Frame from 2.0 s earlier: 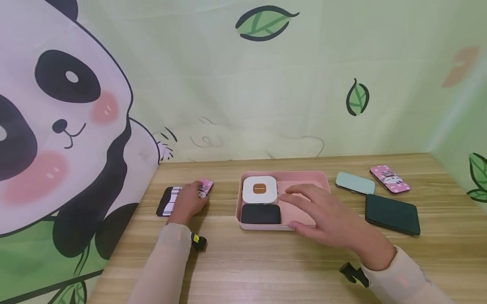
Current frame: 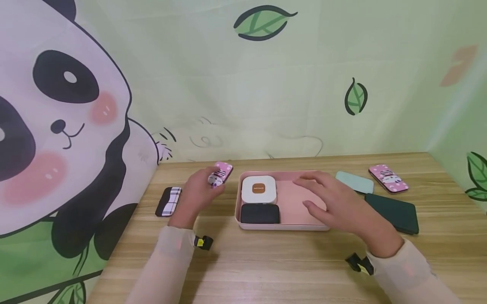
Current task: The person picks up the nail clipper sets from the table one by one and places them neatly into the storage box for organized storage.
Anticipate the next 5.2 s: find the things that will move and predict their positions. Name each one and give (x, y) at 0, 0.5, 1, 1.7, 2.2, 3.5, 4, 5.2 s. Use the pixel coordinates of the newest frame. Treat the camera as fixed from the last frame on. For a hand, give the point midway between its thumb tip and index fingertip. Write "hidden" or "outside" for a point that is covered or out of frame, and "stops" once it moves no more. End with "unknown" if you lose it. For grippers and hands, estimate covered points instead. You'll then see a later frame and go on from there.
pink polka-dot cartoon nail clipper case: (220, 174) (227, 173) (235, 174) (247, 178) (256, 183) (275, 190) (276, 191) (289, 194)
left hand: (221, 174) (228, 173) (235, 175) (247, 179) (255, 183) (270, 189) (272, 190) (285, 194)
right hand: (293, 190) (298, 183) (301, 181) (306, 176) (309, 174) (316, 181) (316, 185) (315, 186)

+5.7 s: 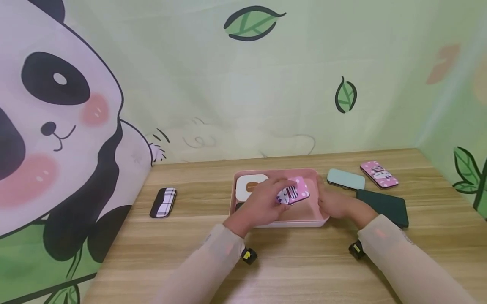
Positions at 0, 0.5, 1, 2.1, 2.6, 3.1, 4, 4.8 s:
pink polka-dot cartoon nail clipper case: (292, 192) (297, 198) (298, 205) (298, 212) stops
left hand: (286, 191) (290, 197) (291, 204) (291, 209) (290, 207) (285, 195) (247, 165) (240, 165)

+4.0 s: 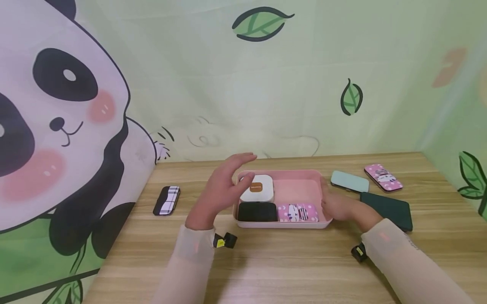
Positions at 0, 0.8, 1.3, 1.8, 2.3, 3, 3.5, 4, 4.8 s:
left hand: (252, 165) (245, 165) (246, 165) (247, 165) (248, 166) (256, 173) stops
right hand: (311, 184) (311, 184) (312, 184) (313, 175) (305, 162) (313, 166) (310, 171) (310, 172) (308, 175)

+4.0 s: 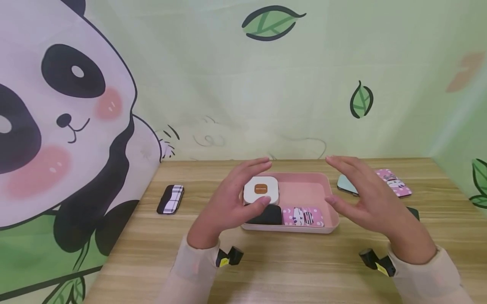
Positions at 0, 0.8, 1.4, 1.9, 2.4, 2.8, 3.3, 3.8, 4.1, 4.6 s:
left hand: (266, 180) (264, 177) (258, 171) (243, 163) (237, 160) (231, 160) (225, 160) (215, 160) (208, 162) (199, 165)
right hand: (318, 176) (316, 179) (311, 180) (307, 183) (302, 188) (301, 189) (300, 191) stops

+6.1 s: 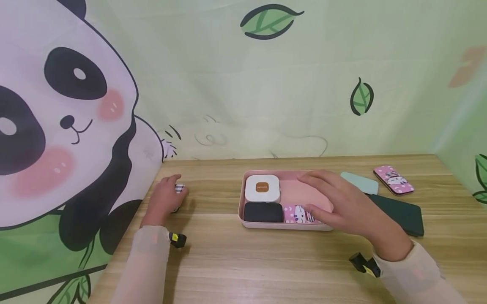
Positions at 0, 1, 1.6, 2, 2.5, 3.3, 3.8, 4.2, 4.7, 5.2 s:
black and white plaid nail clipper case: (177, 193) (179, 193) (179, 193) (180, 194) (180, 192) (183, 188) (189, 183) (194, 180) (202, 178) (211, 177)
left hand: (185, 179) (184, 188) (184, 189) (184, 190) (184, 189) (185, 185) (191, 179) (194, 176) (200, 175) (205, 173)
right hand: (296, 192) (296, 193) (296, 192) (296, 192) (300, 188) (303, 184) (310, 177) (312, 175) (312, 173) (315, 171)

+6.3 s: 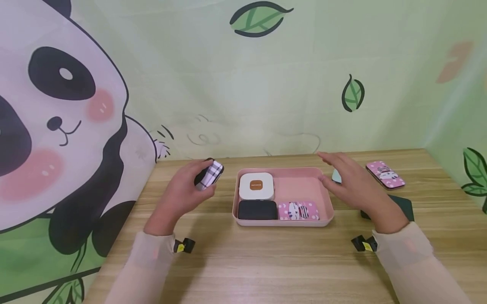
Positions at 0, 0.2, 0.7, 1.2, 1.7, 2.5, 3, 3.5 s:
black and white plaid nail clipper case: (208, 175) (212, 175) (225, 176) (228, 178) (227, 180) stops
left hand: (214, 172) (217, 172) (228, 173) (231, 176) (230, 177) stops
right hand: (310, 164) (310, 165) (313, 165) (314, 168) (312, 173) (311, 183) stops

